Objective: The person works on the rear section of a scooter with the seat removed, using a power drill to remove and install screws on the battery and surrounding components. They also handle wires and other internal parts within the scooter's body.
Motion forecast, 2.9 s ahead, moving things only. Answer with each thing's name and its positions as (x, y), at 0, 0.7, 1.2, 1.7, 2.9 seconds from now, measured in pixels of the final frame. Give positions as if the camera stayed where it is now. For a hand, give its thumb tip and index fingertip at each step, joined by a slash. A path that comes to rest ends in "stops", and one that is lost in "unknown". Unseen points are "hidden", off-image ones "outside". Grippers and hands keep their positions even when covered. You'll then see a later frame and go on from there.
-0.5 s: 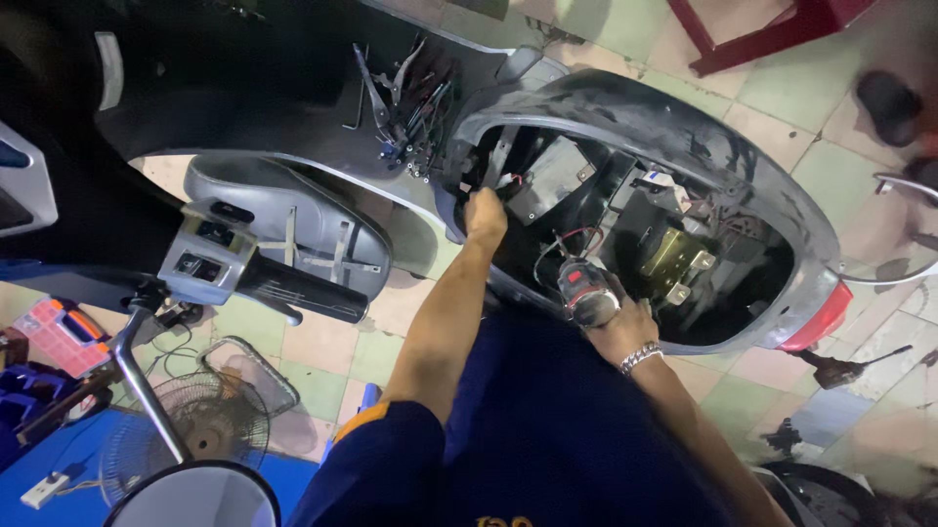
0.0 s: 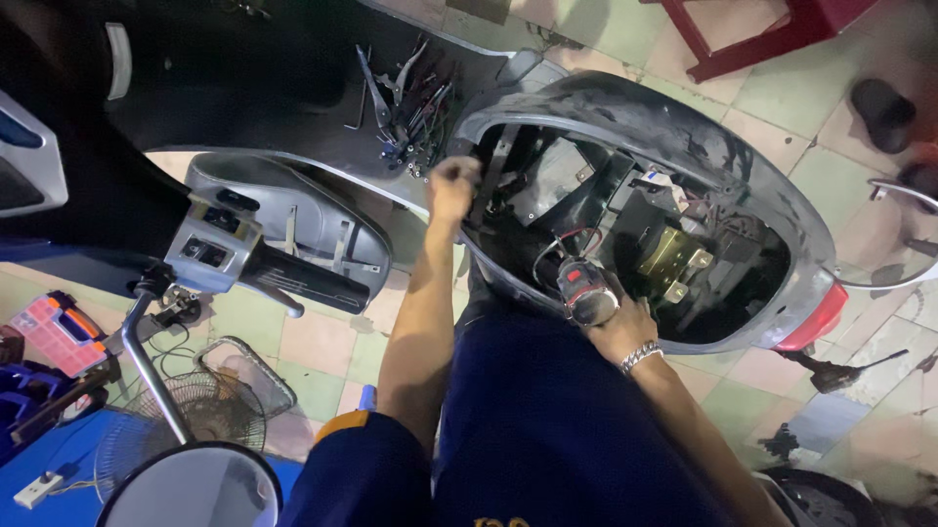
cordless power drill: (586, 290) (498, 237) (404, 137) (437, 118) hidden
grey box-shaped battery: (555, 174) (555, 174) (539, 179) (565, 176) (579, 497)
left hand: (473, 171)/(477, 170) (505, 321)/(484, 269) (425, 164)/(391, 155) (496, 177)/(459, 160) (530, 393)/(522, 399)
right hand: (582, 323)/(609, 269) (479, 282)/(501, 238) (529, 191)/(556, 207) (536, 179)/(570, 202) (548, 488)/(563, 496)

